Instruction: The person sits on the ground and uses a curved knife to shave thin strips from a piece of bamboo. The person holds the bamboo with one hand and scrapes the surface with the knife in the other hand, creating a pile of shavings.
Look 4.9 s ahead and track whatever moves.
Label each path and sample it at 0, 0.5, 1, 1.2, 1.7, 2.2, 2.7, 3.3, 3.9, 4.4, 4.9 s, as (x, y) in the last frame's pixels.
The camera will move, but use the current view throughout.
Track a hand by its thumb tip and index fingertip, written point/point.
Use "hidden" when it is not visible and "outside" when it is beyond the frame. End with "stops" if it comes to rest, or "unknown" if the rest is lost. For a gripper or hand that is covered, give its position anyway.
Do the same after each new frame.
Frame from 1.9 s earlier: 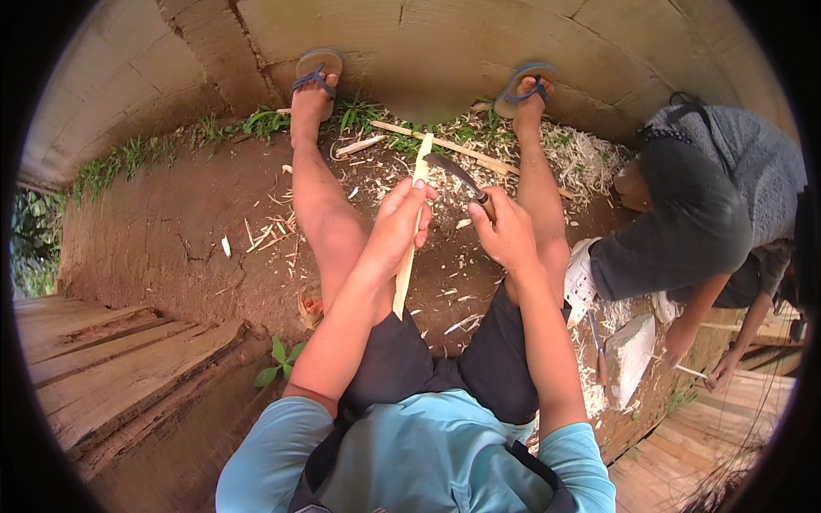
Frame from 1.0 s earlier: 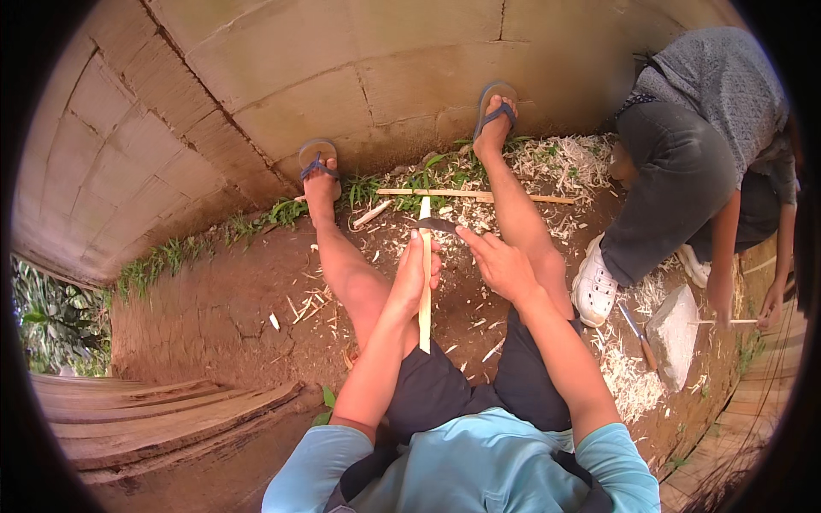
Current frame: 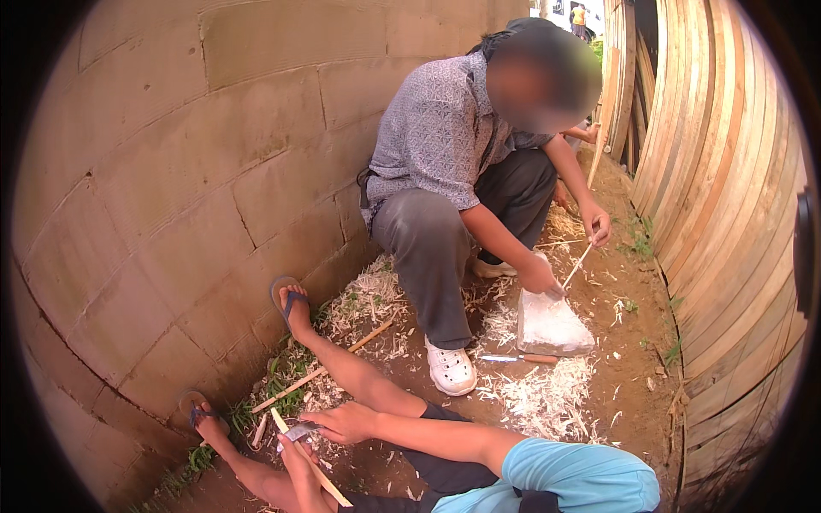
short pale bamboo strip: (308, 462) (301, 458) (298, 455) (299, 453) (304, 460) (307, 460) (312, 458) (311, 454) (353, 452) (311, 454) (311, 449)
curved knife with wooden handle: (316, 427) (310, 428) (316, 431) (315, 421) (313, 420) (318, 414) (316, 407) (307, 413) (321, 372) (302, 395) (306, 393)
left hand: (276, 434)/(300, 437) (269, 436)/(288, 438) (278, 431)/(288, 436) (285, 430)/(288, 432) (285, 431)/(298, 441) (294, 429)/(297, 433) (299, 433)/(298, 432) (298, 428)/(298, 425) (337, 431)/(344, 426) (282, 435)/(310, 427) (282, 431)/(310, 439)
right hand: (323, 431)/(304, 412) (336, 435)/(322, 421) (343, 441)/(335, 427) (342, 423)/(332, 413) (337, 418)/(326, 407) (332, 416)/(326, 403) (331, 414)/(314, 395) (335, 416)/(310, 412) (316, 372)/(306, 358) (325, 399)/(303, 395) (328, 394)/(308, 389)

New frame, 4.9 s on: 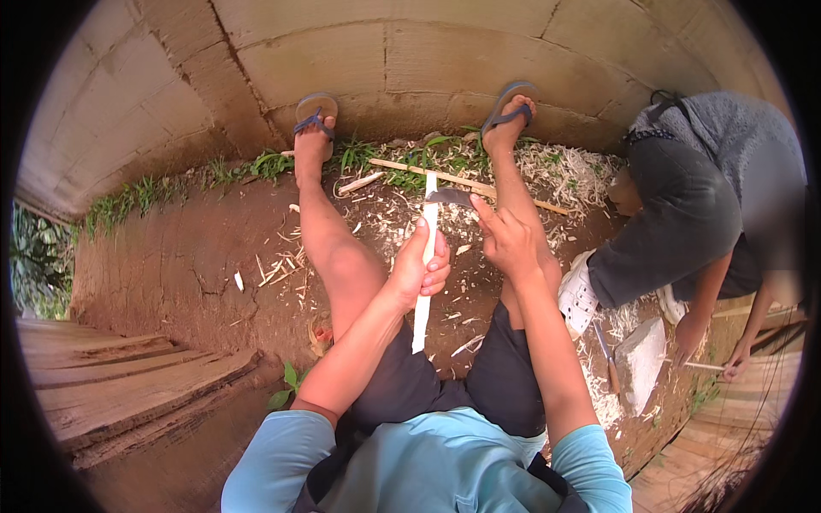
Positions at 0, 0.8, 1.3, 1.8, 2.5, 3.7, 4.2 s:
curved knife with wooden handle: (470, 201) (467, 209) (482, 211) (469, 204) (476, 180) (455, 208) (471, 206)
left hand: (415, 218)/(438, 252) (409, 218)/(435, 227) (432, 232)/(445, 243) (423, 217)/(434, 229) (439, 234)/(451, 240) (418, 215)/(427, 224) (419, 225)/(429, 241)
right hand: (487, 223)/(477, 200) (483, 230)/(475, 209) (492, 231)/(486, 209) (483, 222)/(483, 201) (492, 205)/(483, 183) (470, 232)/(462, 208) (482, 225)/(475, 203)

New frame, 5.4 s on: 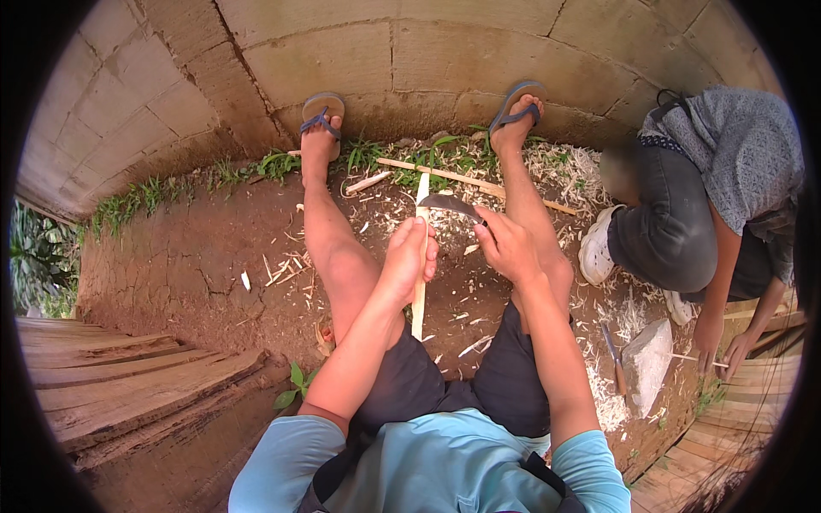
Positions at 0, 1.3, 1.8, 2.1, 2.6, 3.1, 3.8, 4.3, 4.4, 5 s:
short pale bamboo strip: (421, 255) (426, 260) (430, 263) (434, 269) (432, 270) (429, 271) (426, 268) (417, 273) stops
curved knife with wooden handle: (471, 213) (475, 221) (475, 218) (471, 229) (473, 232) (487, 204) (493, 200) (492, 198) (494, 198) (480, 227)
left hand: (419, 218)/(430, 232) (422, 222)/(435, 235) (431, 226)/(442, 238) (439, 232)/(448, 243) (434, 231)/(442, 242) (431, 230)/(439, 243) (424, 227)/(442, 243) (405, 220)/(421, 263) (408, 219)/(421, 263) (415, 228)/(418, 288)
right hand: (480, 226)/(480, 208) (479, 228)/(490, 226) (479, 225)/(489, 225) (471, 233)/(483, 230) (475, 223)/(491, 225) (488, 214)/(495, 221) (491, 215)/(496, 217) (497, 213)/(501, 207) (496, 215)/(501, 208) (484, 236)/(488, 229)

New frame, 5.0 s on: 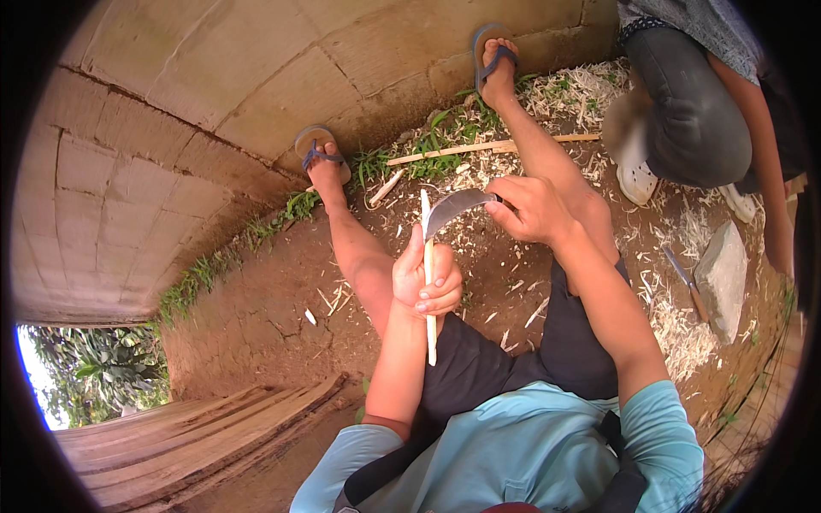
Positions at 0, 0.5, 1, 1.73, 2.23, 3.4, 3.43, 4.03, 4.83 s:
short pale bamboo strip: (428, 276) (430, 276) (444, 268) (428, 259) (457, 257) (427, 253) (427, 253) (434, 256) (441, 261)
curved knife with wooden handle: (485, 198) (484, 201) (487, 186) (494, 169) (494, 177) (482, 149) (486, 151) (464, 202) (457, 204)
left hand: (415, 226)/(432, 285) (413, 226)/(433, 284) (419, 222)/(449, 271) (400, 212)/(431, 215) (434, 212)/(466, 225) (397, 210)/(431, 223) (400, 210)/(431, 222) (418, 213)/(432, 222) (417, 214)/(430, 225)
right hand: (492, 205)/(495, 196) (488, 210)/(500, 202) (486, 192)/(505, 187) (500, 177)/(512, 177) (491, 185)/(510, 182) (491, 166)/(498, 179) (490, 170)/(499, 180) (474, 209)/(490, 210) (460, 209)/(480, 217)

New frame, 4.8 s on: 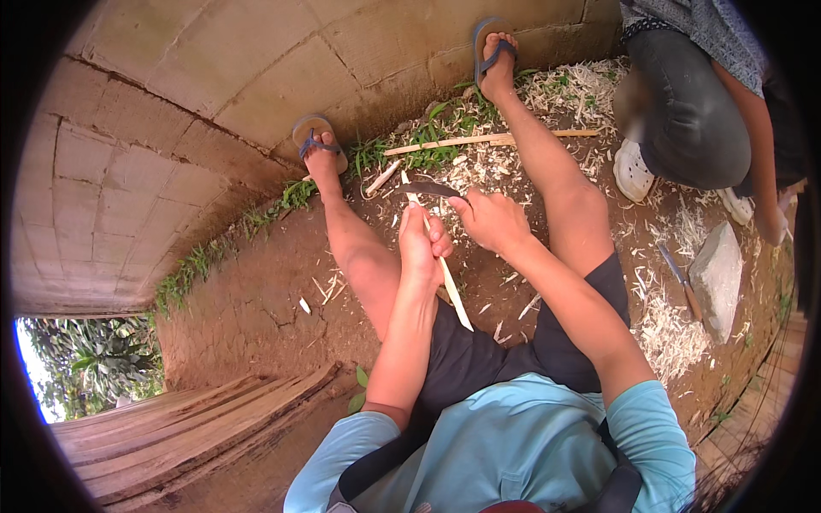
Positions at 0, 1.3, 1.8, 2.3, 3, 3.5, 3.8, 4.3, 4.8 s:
short pale bamboo strip: (436, 250) (451, 240) (443, 235) (469, 246) (481, 184) (461, 158) (430, 196) (429, 158) (410, 162)
curved knife with wooden handle: (453, 194) (458, 189) (474, 172) (488, 159) (545, 132) (546, 136) (513, 154) (507, 165) (590, 93)
left hand: (413, 203)/(425, 214) (424, 204)/(445, 211) (429, 203)/(437, 198) (462, 224)/(470, 218) (417, 209)/(420, 207) (398, 208)/(390, 202) (392, 208)/(395, 199) (430, 154)/(431, 154) (410, 157)/(410, 157)
right hand: (456, 199)/(476, 207) (462, 192)/(478, 203) (465, 199)/(475, 191) (488, 173)/(496, 170) (535, 147)/(535, 149) (531, 151)/(531, 154) (502, 170)/(505, 167) (497, 183)/(495, 172) (539, 164)/(552, 121)

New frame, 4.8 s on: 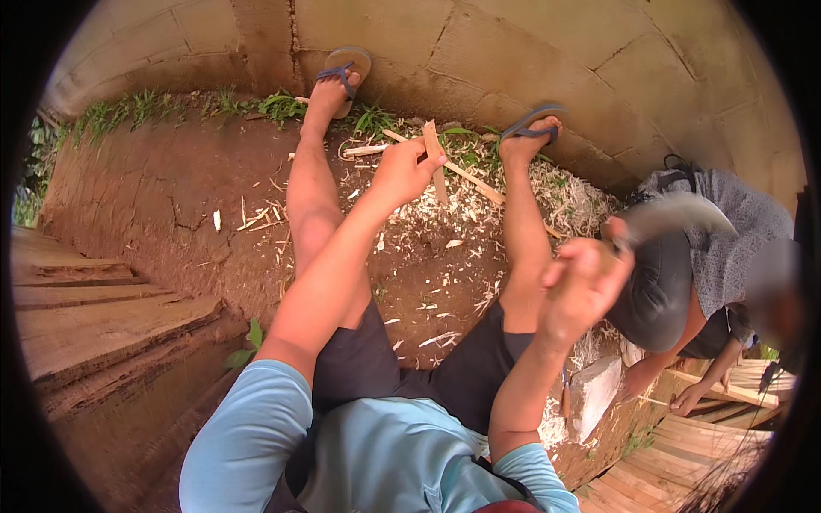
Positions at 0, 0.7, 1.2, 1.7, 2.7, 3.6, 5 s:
short pale bamboo strip: (435, 162) (441, 206) (414, 214) (410, 212) (403, 206) (406, 208) (396, 216)
curved knife with wooden handle: (635, 233) (465, 244) (439, 245) (410, 263) (414, 258) (498, 257) (569, 301)
left hand: (440, 158)/(437, 157) (445, 212)/(441, 205) (417, 217)/(407, 202) (409, 211)/(402, 199) (412, 195)/(403, 194) (411, 195)/(394, 186) (395, 206)/(386, 197)
right hand: (572, 249)/(593, 227) (457, 256)/(453, 260) (430, 268)/(431, 274) (428, 271)/(431, 272) (425, 266)/(433, 272) (454, 267)/(456, 264) (485, 256)/(486, 247)

